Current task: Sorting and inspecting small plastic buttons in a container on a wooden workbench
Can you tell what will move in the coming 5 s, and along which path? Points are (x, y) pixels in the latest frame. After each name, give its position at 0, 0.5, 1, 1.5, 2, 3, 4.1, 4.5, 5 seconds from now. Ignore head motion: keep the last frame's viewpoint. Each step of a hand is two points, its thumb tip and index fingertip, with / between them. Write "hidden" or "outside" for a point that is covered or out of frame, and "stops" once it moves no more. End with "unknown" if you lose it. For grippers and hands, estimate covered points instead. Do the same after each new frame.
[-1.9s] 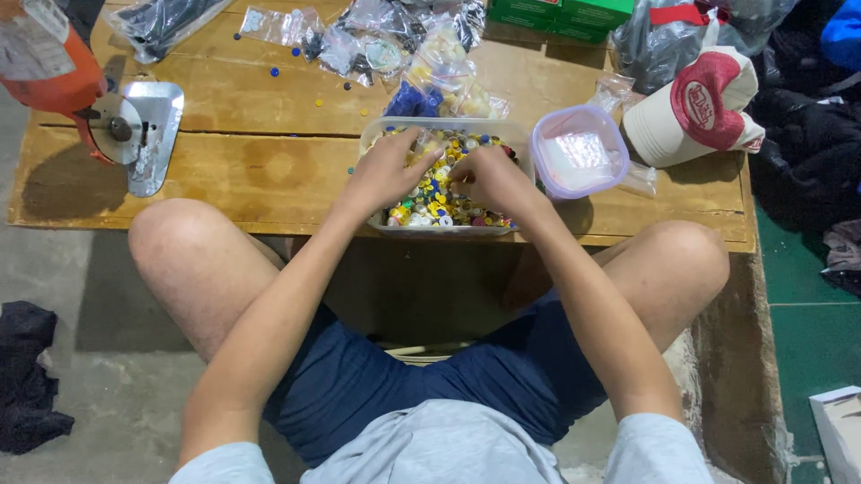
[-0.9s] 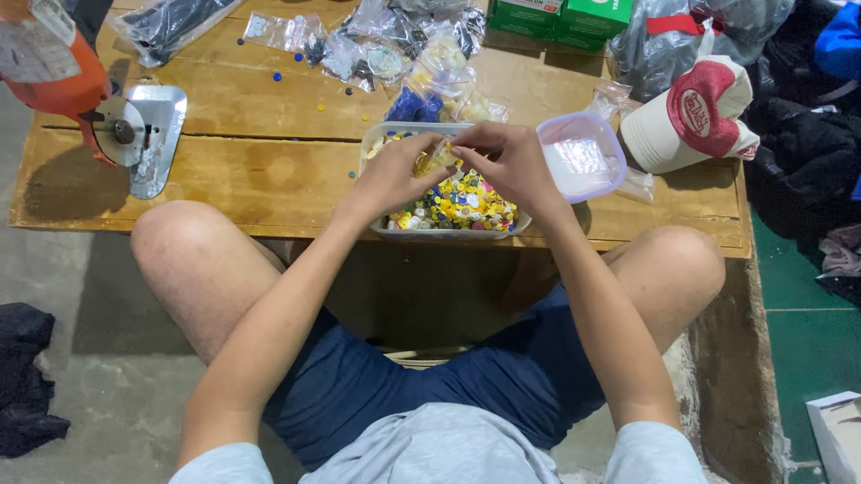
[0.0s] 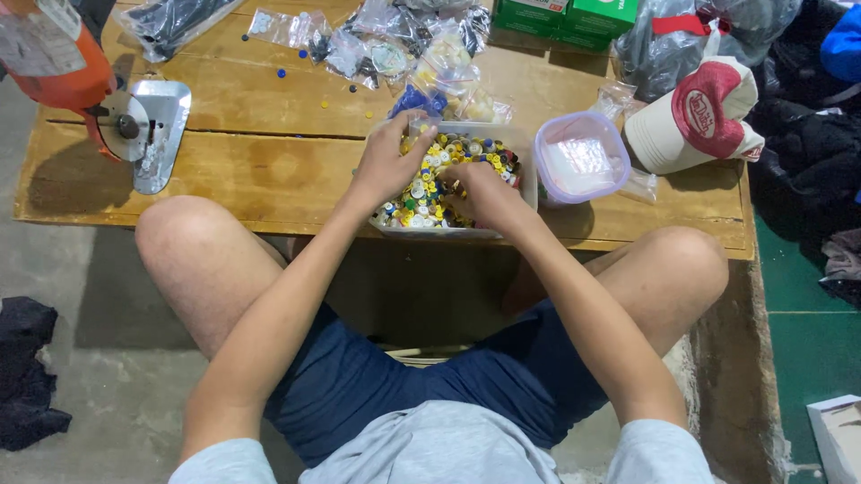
small clear zip bag of yellow buttons: (416, 132) (410, 122) (417, 131) (420, 137) (426, 144) (441, 154) (420, 132) stops
left hand: (434, 124)/(428, 114) (427, 116)/(424, 135) (432, 122)/(429, 136) (438, 130)/(433, 142) (441, 135)/(434, 138) (448, 167)/(439, 142) (444, 130)/(440, 129) (445, 124)/(436, 113) (441, 126)/(431, 113)
right hand: (448, 198)/(440, 181) (436, 197)/(423, 194) (452, 193)/(440, 182) (445, 192)/(436, 182) (459, 156)/(452, 143) (468, 151)/(461, 137) (461, 187)/(457, 183) (436, 195)/(425, 183) (447, 177)/(441, 172)

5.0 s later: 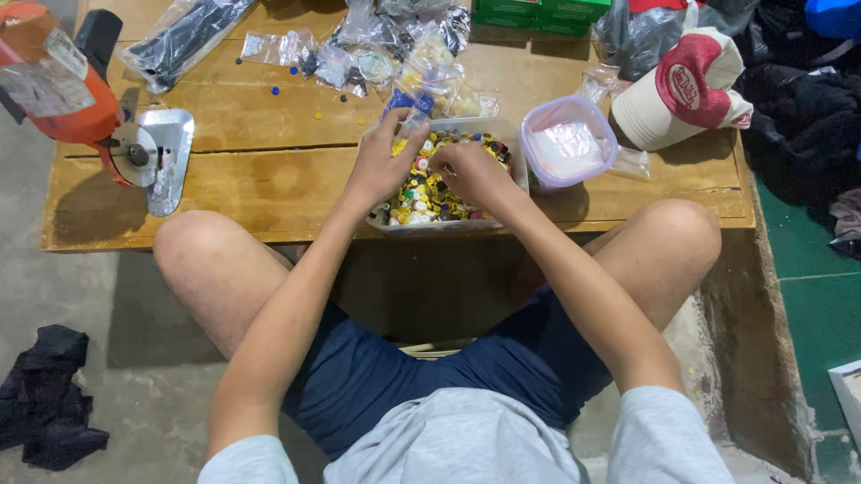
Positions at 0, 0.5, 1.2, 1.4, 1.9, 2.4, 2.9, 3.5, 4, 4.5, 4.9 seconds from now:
small clear zip bag of yellow buttons: (408, 128) (412, 136) (420, 144) (428, 154) (426, 149) (401, 125) (384, 118) (390, 121) (393, 123) (401, 135) (400, 136)
left hand: (425, 124)/(416, 113) (432, 131)/(420, 119) (437, 157)/(425, 124) (445, 172)/(438, 132) (438, 168)/(437, 130) (385, 100)/(418, 110) (412, 117)/(394, 110) (412, 119)/(401, 109) (419, 125)/(406, 118) (425, 152)/(412, 129) (422, 155)/(410, 133)
right hand: (439, 173)/(433, 169) (429, 209)/(427, 204) (450, 141)/(448, 126) (443, 147)/(442, 130) (450, 140)/(434, 127) (453, 178)/(434, 166) (439, 180)/(428, 177) (421, 207)/(419, 202) (424, 190)/(419, 191) (432, 149)/(428, 146) (421, 171)/(419, 156)

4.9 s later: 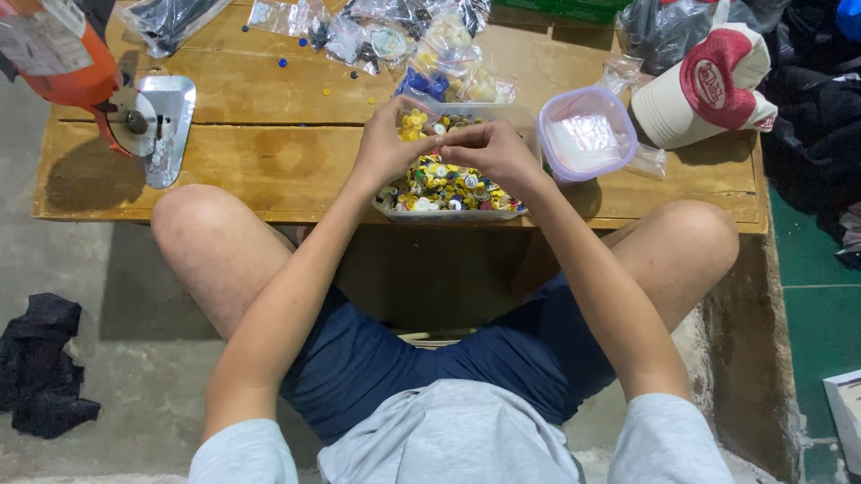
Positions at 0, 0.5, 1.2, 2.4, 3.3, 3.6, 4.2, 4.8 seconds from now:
small clear zip bag of yellow buttons: (413, 118) (408, 110) (412, 117) (421, 120) (429, 135) (425, 131) (436, 143) (440, 144)
left hand: (435, 140)/(423, 115) (428, 115)/(415, 104) (434, 122)/(425, 112) (438, 139)/(436, 116) (438, 150)/(440, 131) (437, 149)/(435, 133) (454, 159)/(445, 129) (451, 166)/(443, 131)
right hand: (434, 157)/(432, 141) (437, 181)/(427, 180) (430, 177)/(430, 180) (444, 141)/(443, 125) (465, 156)/(459, 154) (471, 153)/(469, 153) (454, 138)/(452, 122) (469, 138)/(449, 120)

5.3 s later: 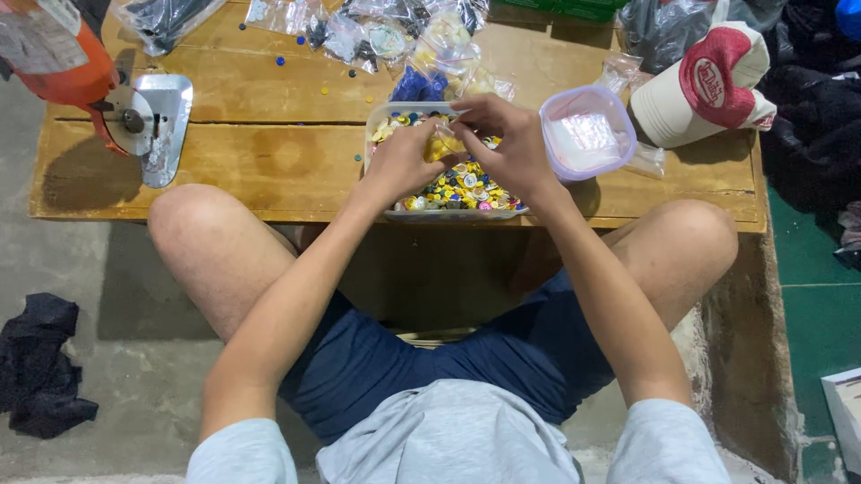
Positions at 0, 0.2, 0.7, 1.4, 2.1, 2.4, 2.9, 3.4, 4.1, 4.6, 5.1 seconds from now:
small clear zip bag of yellow buttons: (443, 138) (440, 138) (409, 108) (402, 105) (411, 106) (419, 118) (423, 122) (426, 122) (430, 131) stops
left hand: (454, 165)/(447, 136) (463, 154)/(446, 129) (417, 84)/(425, 90) (410, 79)/(415, 97) (429, 103)/(428, 105) (439, 112)/(436, 113) (443, 123)/(440, 115) (445, 126)/(441, 116) (452, 135)/(446, 125) (451, 134)/(450, 121) (453, 146)/(449, 118)
right hand: (455, 128)/(451, 104) (463, 114)/(456, 101) (507, 168)/(497, 168) (478, 144)/(456, 140) (452, 182)/(449, 184) (474, 157)/(470, 152) (484, 181)/(487, 185) (483, 191)/(475, 180) (481, 190)/(473, 185) (457, 150)/(454, 141) (458, 143)/(447, 132)

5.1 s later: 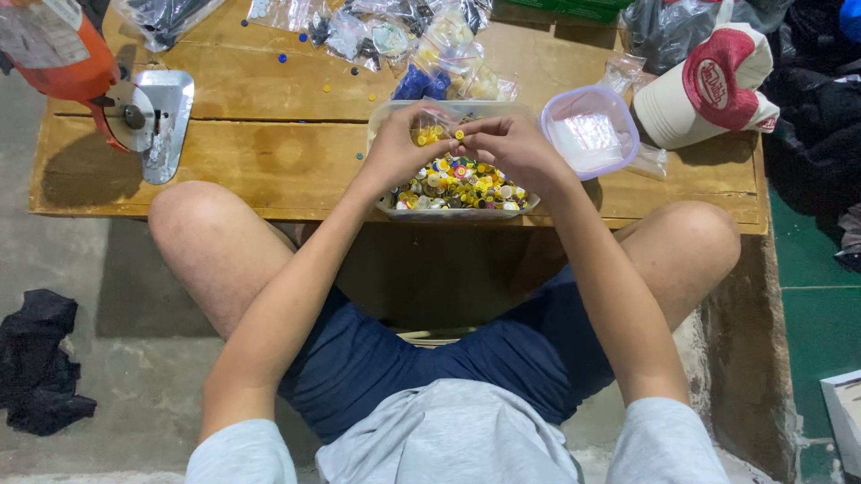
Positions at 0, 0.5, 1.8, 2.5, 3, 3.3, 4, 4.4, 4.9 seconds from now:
small clear zip bag of yellow buttons: (430, 128) (419, 113) (422, 125) (414, 119) (420, 125) (425, 134) (427, 137) (420, 129) (422, 129)
left hand: (455, 145)/(452, 116) (442, 120)/(442, 106) (452, 119)/(446, 128) (424, 130)/(421, 104) (437, 128)/(435, 109) (448, 144)/(441, 122) (448, 164)/(445, 128) (442, 138)/(444, 113) (442, 135)/(446, 115)
right hand: (460, 142)/(450, 131) (477, 119)/(461, 118) (477, 126)/(469, 120) (478, 184)/(472, 180) (446, 189)/(455, 175) (449, 176)/(449, 171) (465, 159)/(445, 138) (459, 153)/(445, 132) (468, 151)/(448, 134)

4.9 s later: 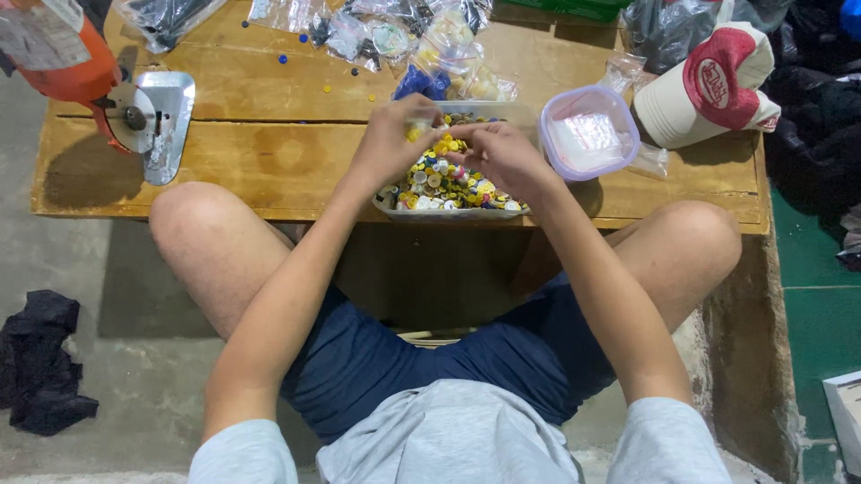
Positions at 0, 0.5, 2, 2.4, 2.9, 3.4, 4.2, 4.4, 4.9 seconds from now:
small clear zip bag of yellow buttons: (420, 128) (437, 145) (419, 134) (420, 134) (421, 137) (418, 134) (423, 129) (415, 118) (428, 142)
left hand: (439, 134)/(443, 114) (445, 161)/(455, 138) (438, 141)/(441, 127) (439, 142)/(441, 135) (439, 142)/(441, 132) (438, 140)/(438, 130) (452, 131)/(457, 118) (442, 116)/(444, 104) (447, 155)/(441, 138)
right hand: (466, 150)/(446, 133) (455, 162)/(437, 156) (448, 142)/(441, 134) (446, 140)/(437, 140) (442, 147)/(435, 142) (444, 131)/(436, 140) (461, 137)/(443, 138) (462, 132)/(446, 123) (465, 121)/(457, 105)

